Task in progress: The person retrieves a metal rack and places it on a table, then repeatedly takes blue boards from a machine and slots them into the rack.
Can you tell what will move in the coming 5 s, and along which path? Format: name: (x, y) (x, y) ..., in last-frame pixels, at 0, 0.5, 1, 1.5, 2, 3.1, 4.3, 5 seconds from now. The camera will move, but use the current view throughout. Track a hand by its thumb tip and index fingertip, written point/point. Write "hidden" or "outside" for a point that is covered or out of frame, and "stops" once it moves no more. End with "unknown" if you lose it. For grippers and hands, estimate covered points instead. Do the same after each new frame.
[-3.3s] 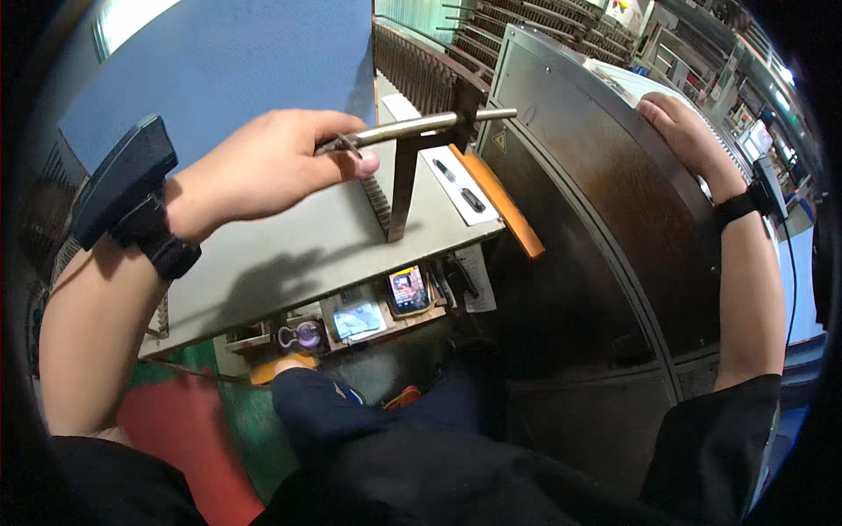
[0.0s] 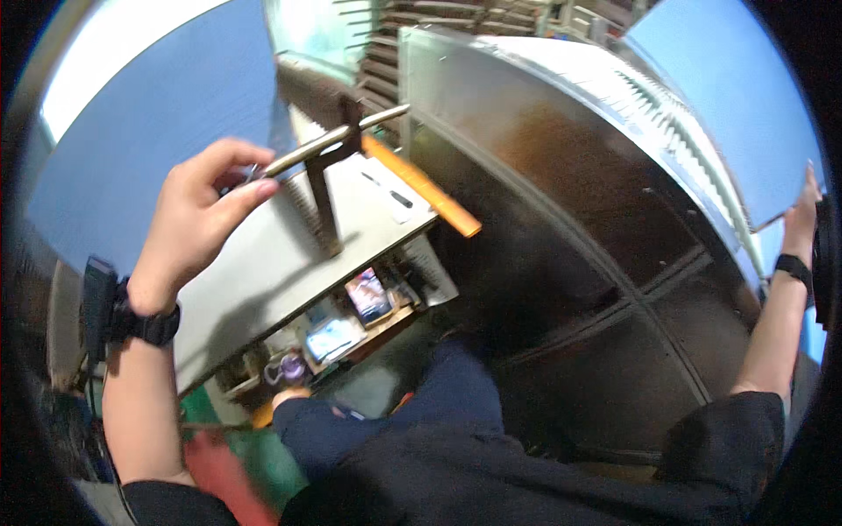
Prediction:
pair of blue circuit boards: hidden (718, 74) outside (128, 33) (92, 150) (108, 71) (117, 87) (108, 104)
left hand: (266, 184)/(267, 168) (259, 184)/(266, 189) unknown

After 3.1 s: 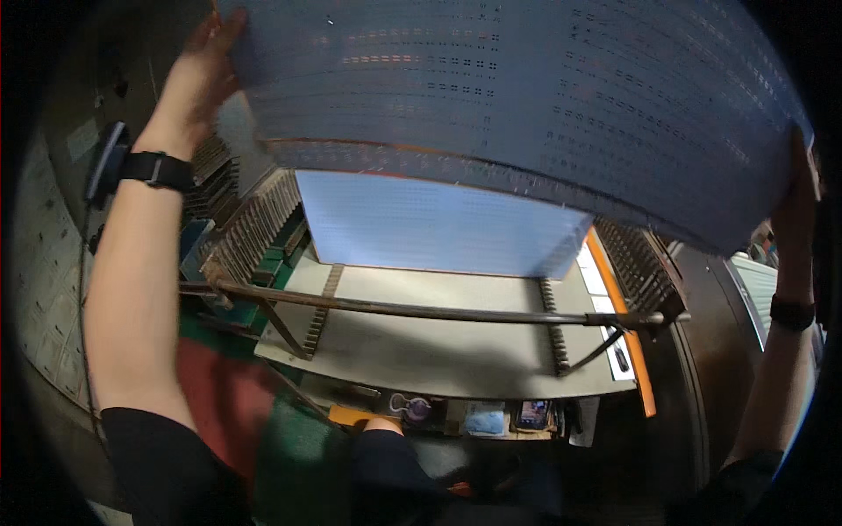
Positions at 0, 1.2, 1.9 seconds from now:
pair of blue circuit boards: (526, 85) (497, 96) (470, 98)
left hand: (246, 14)/(248, 12) (259, 93)/(248, 83) (276, 83)/(260, 83)
right hand: (787, 158)/(790, 126) (627, 34)/(616, 37) (631, 89)/(614, 91)

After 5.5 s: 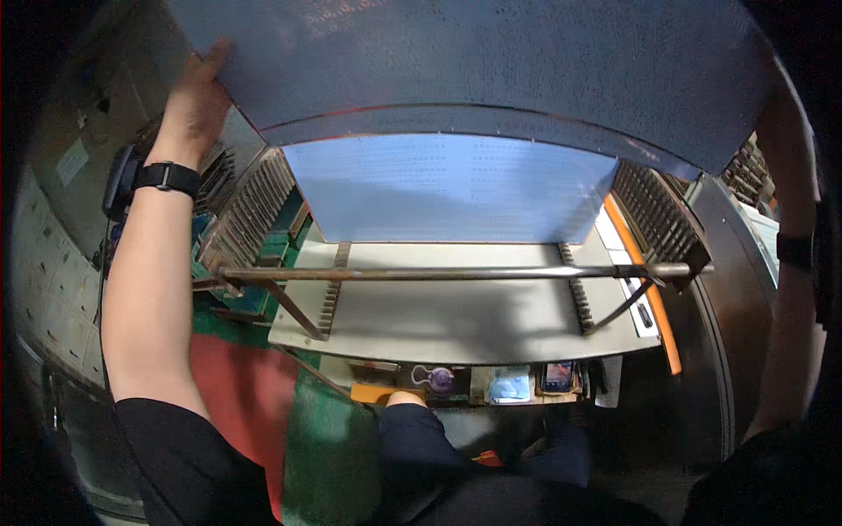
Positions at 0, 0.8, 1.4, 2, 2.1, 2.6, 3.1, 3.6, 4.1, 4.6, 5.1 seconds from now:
pair of blue circuit boards: (487, 53) (446, 59) (439, 69) (449, 64) (450, 62) (446, 133) (453, 134) stops
left hand: (218, 50)/(225, 38) (241, 81)/(244, 79) (251, 71)/(242, 71) (264, 68)/(251, 63) (263, 65)/(252, 60) (241, 74)/(234, 70) (281, 72)/(278, 50) (464, 200)/(459, 188) (426, 179)/(422, 179) (437, 180)/(433, 179) (443, 181)/(437, 182)

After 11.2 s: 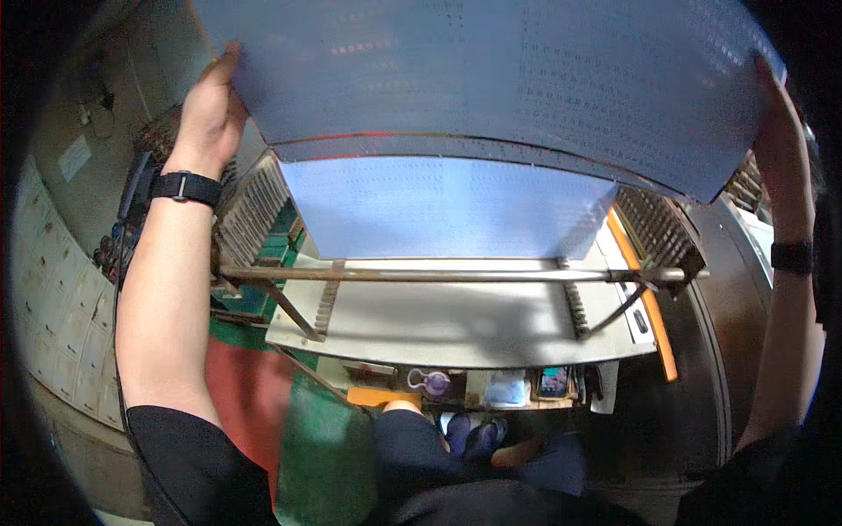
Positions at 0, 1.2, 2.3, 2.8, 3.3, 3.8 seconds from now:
pair of blue circuit boards: (487, 66) (492, 67) (458, 75) (462, 76) (463, 73) (453, 69)
left hand: (230, 46)/(249, 43) (256, 74)/(222, 73) (256, 76)/(249, 72) (263, 76)/(231, 57) (257, 56)/(221, 39) (255, 49)/(215, 33)
right hand: (753, 65)/(739, 52) (662, 53)/(650, 55) (673, 72)/(658, 72) (674, 68)/(661, 67) (685, 69)/(674, 60) (681, 80)/(674, 64)

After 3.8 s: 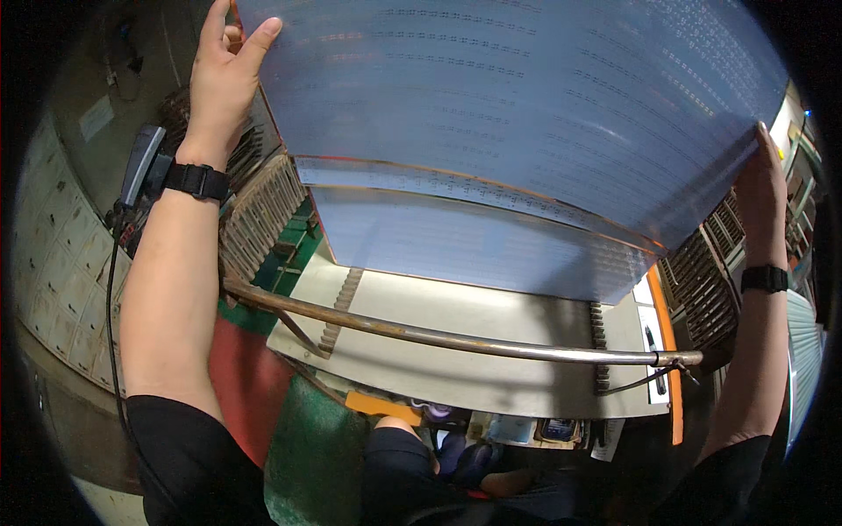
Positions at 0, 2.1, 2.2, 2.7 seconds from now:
pair of blue circuit boards: (520, 79) (547, 216) stops
left hand: (280, 23)/(236, 1) (484, 49)/(472, 6) (516, 189)/(517, 134) (486, 217)/(484, 181)
right hand: (751, 138)/(745, 118) (660, 363)/(648, 337) (653, 352)/(643, 329) (659, 349)/(659, 341)

